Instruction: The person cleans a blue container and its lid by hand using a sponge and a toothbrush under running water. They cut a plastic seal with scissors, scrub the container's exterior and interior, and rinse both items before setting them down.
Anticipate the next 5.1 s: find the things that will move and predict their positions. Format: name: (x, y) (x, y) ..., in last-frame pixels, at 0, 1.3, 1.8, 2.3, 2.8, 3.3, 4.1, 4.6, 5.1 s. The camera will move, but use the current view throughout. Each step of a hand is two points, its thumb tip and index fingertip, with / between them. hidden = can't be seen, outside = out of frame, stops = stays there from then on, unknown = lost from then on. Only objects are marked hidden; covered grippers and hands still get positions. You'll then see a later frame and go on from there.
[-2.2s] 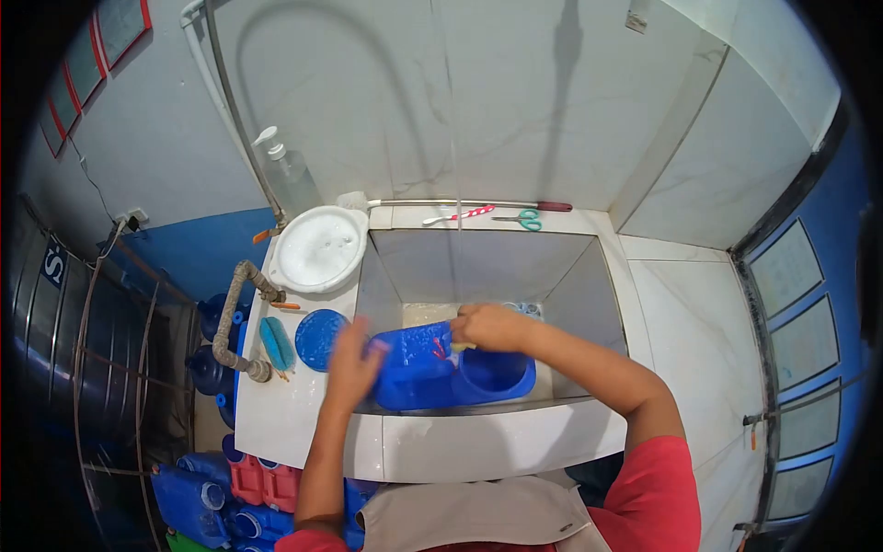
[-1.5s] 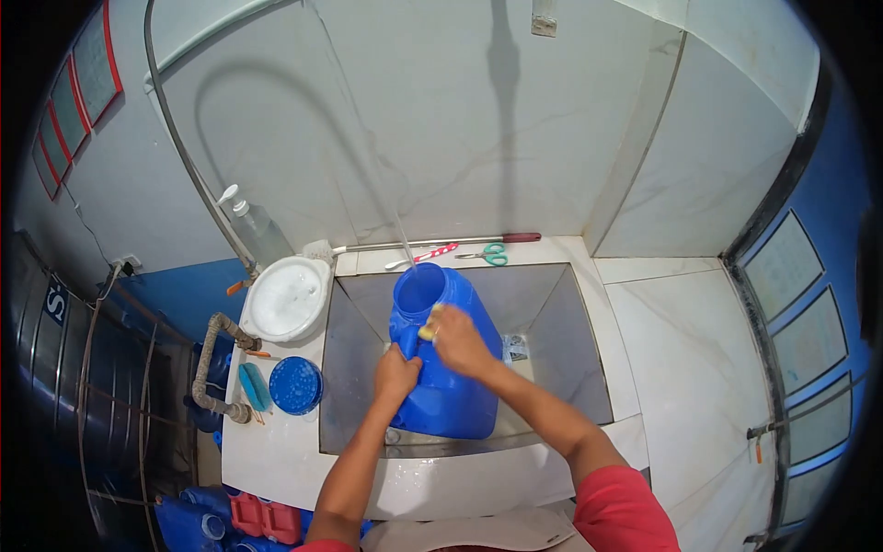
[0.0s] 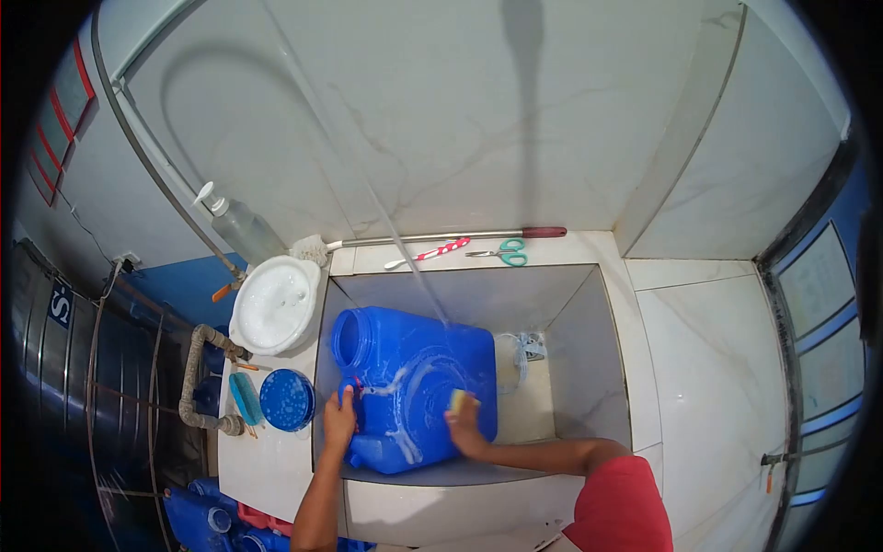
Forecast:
large blue plastic water container: (414, 386) (494, 390) (449, 401) (420, 393) (436, 398) (451, 378) (445, 462) outside (428, 545)
yellow sponge: (458, 402) (547, 308) (456, 308) (403, 367) (466, 374) (483, 280) hidden hidden hidden
left hand: (349, 384)/(355, 395) (492, 358)/(482, 310) (417, 390)/(410, 352) (353, 362)/(338, 343) (382, 345)/(371, 330) (413, 368)/(396, 360) (452, 473)/(450, 445) outside outside
right hand: (446, 405)/(462, 385) (540, 319)/(549, 300) (471, 315)/(461, 307) (411, 379)/(417, 353) (462, 403)/(464, 363) (482, 287)/(474, 281) (528, 422)/(525, 415) (518, 496)/(515, 493) (472, 448)/(470, 441)

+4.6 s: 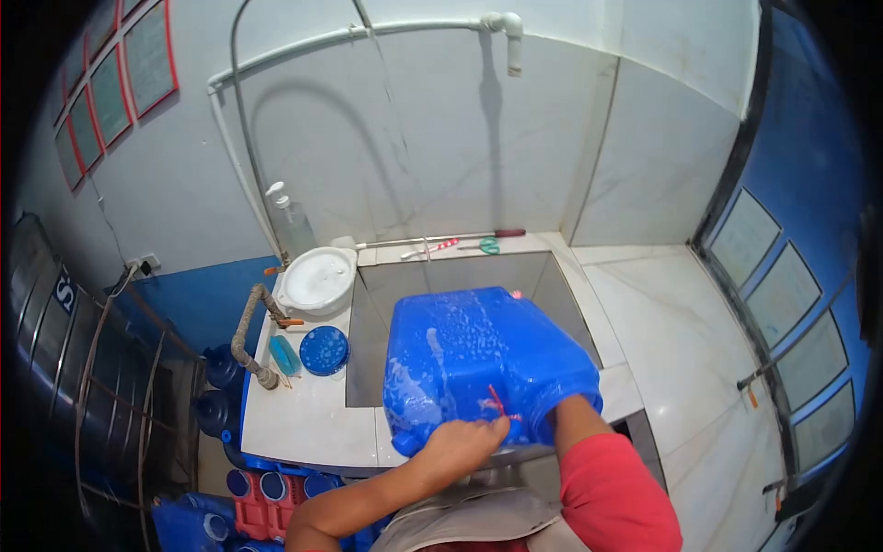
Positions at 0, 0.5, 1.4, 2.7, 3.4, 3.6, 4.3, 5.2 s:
large blue plastic water container: (483, 366) (467, 365) (471, 355) (437, 325) (429, 319) (436, 314) (451, 297) (433, 326)
left hand: (487, 434)/(492, 424) (472, 433)/(477, 419) (474, 398)/(476, 392) (432, 322)/(423, 310) (405, 310)/(400, 311) (415, 297)/(404, 290) (436, 273)/(437, 258) (399, 317)/(394, 322)
right hand: (521, 388)/(518, 390) (479, 360)/(476, 358) (506, 385)/(497, 383) (354, 254)/(354, 253) (428, 233)/(422, 239) (427, 231)/(419, 237) (422, 228)/(418, 232) (423, 235)/(419, 242)

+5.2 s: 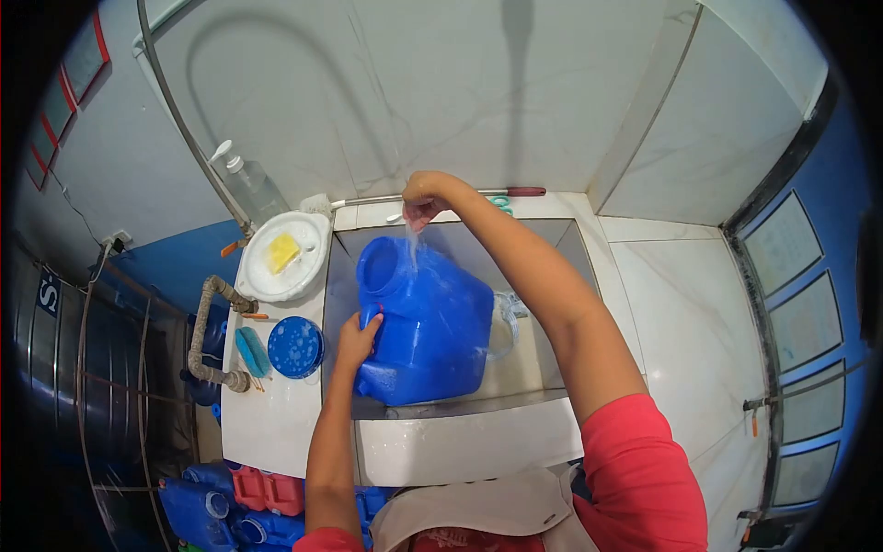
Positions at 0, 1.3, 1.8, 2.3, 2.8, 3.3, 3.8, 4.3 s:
large blue plastic water container: (422, 322) (438, 317) (451, 293) (451, 307) (416, 306) (308, 323) (296, 346) (302, 353)
teal-handled scissors: (499, 206) (499, 206) (499, 206) (499, 206) (499, 206) (460, 223) (502, 244) (499, 255)
clear plastic seal: hidden hidden hidden hidden hidden (418, 240) (421, 275) (432, 285)
left hand: (379, 312)/(375, 314) (389, 301)/(380, 307) (408, 263)/(407, 245) (413, 298)/(406, 287) (331, 318)/(323, 299) (176, 363)/(164, 341) (171, 403)/(146, 378) (173, 395)/(150, 373)
right hand: (410, 206)/(405, 216) (413, 210)/(407, 220) (402, 211)/(396, 217) (406, 217)/(402, 216) (451, 200)/(453, 198) (472, 223)/(472, 219) (514, 251)/(510, 236) (520, 258)/(507, 240)

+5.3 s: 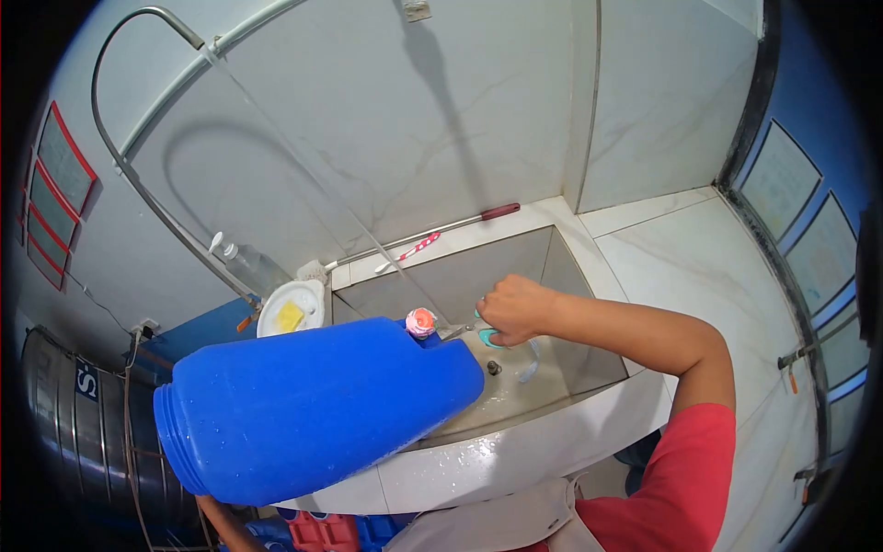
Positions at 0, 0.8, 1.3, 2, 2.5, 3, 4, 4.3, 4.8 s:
large blue plastic water container: (315, 402) (346, 382) (347, 363) (308, 404) (301, 405) stops
teal-handled scissors: (477, 327) (431, 302) (492, 277) (489, 230) (480, 232) stops
pink and white toothbrush: (410, 253) (410, 253) (410, 253) (410, 253) (421, 234) (375, 288) (361, 282) (373, 279) (400, 278)
clear plastic seal: (421, 324) (455, 308) (478, 297) hidden hidden hidden hidden hidden hidden
left hand: (209, 446)/(192, 431) (245, 413)/(229, 398) (255, 403)/(240, 389) (211, 469)/(202, 465) (205, 467)/(197, 462) (204, 469)/(195, 464) (203, 464)/(194, 458) stops
right hand: (496, 327)/(501, 312) (437, 321)/(432, 313) (471, 293)/(475, 286) (451, 230)/(450, 226) (450, 252)/(443, 248) (430, 292)/(414, 285) (413, 278)/(405, 273) (420, 279)/(414, 278) (443, 283)/(434, 281)

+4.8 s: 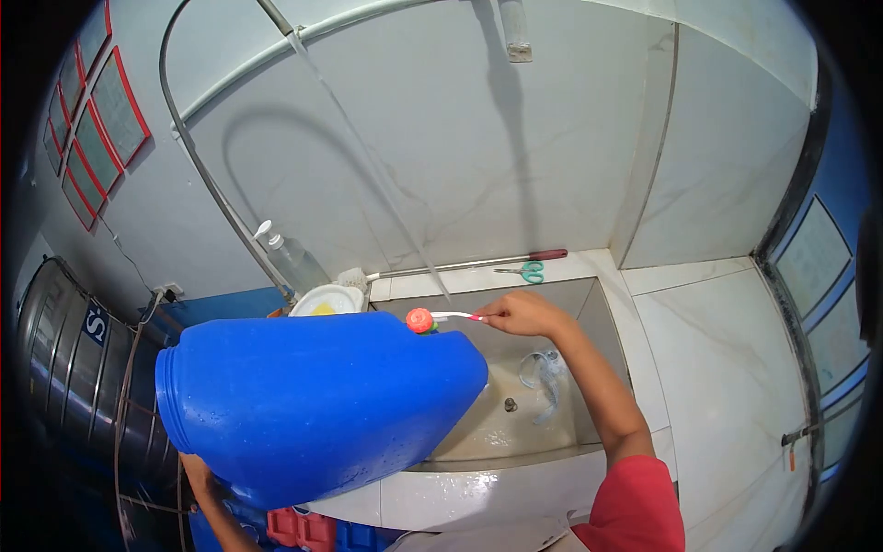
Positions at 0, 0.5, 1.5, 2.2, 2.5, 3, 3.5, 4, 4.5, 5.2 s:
large blue plastic water container: (317, 402) (326, 398) (463, 378) (463, 371) (462, 383) (363, 312) (312, 327) (334, 346) (339, 364) (407, 366)
pink and white toothbrush: (469, 316) (476, 273) hidden hidden (444, 294) stops
left hand: (207, 438)/(199, 429) (219, 432)/(207, 418) (429, 365)/(428, 361) (435, 347)/(424, 337) (447, 366)/(444, 361) (363, 399)/(391, 397) (258, 440)/(278, 424) (282, 454)/(298, 441) (280, 463)/(297, 450) (213, 426)/(233, 381)
right hand: (489, 319)/(480, 315) (490, 281)/(479, 272) (434, 286)/(426, 291) (427, 279)/(425, 286) (449, 352)/(435, 323) (345, 224)/(323, 194) (318, 190)/(350, 174) (317, 217)/(348, 198) (325, 231)/(352, 210) (527, 307)/(518, 295)

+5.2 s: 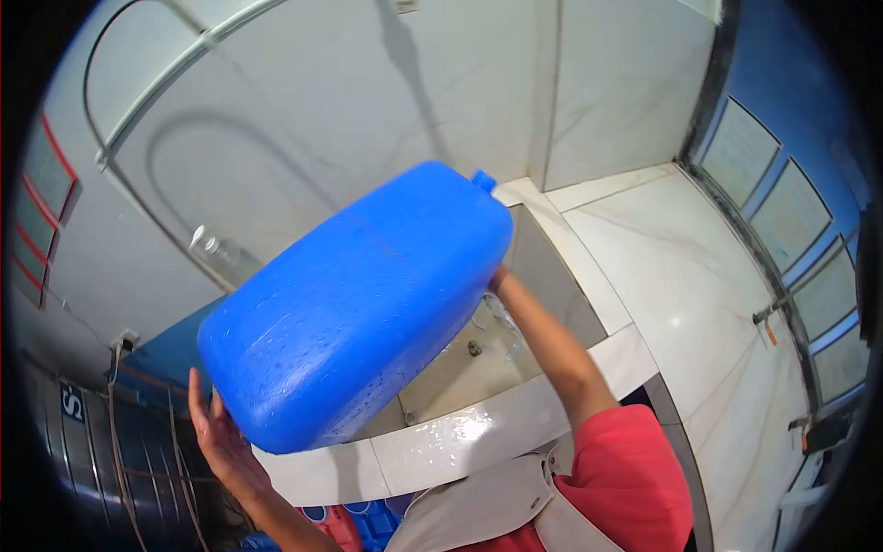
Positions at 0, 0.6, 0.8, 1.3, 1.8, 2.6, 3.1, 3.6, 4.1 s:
large blue plastic water container: (359, 306) (444, 240) (430, 252) (431, 317) (411, 326) (420, 306) (413, 324) (312, 279) (266, 310)
left hand: (192, 413)/(201, 367) (443, 169)/(381, 107) (257, 237)/(257, 198) (414, 315)/(396, 309) (390, 326)/(379, 330) (392, 281)/(383, 270) (389, 306)/(398, 310) (311, 382)/(324, 370) (265, 444)/(277, 424)
right hand: (459, 235)/(448, 227) (476, 265)/(464, 254) (511, 233)/(501, 224) (410, 297)/(394, 261) (372, 241)/(370, 246) (358, 232)/(354, 240) (401, 299)/(372, 276) (251, 199)/(250, 157) (238, 166)/(256, 143)

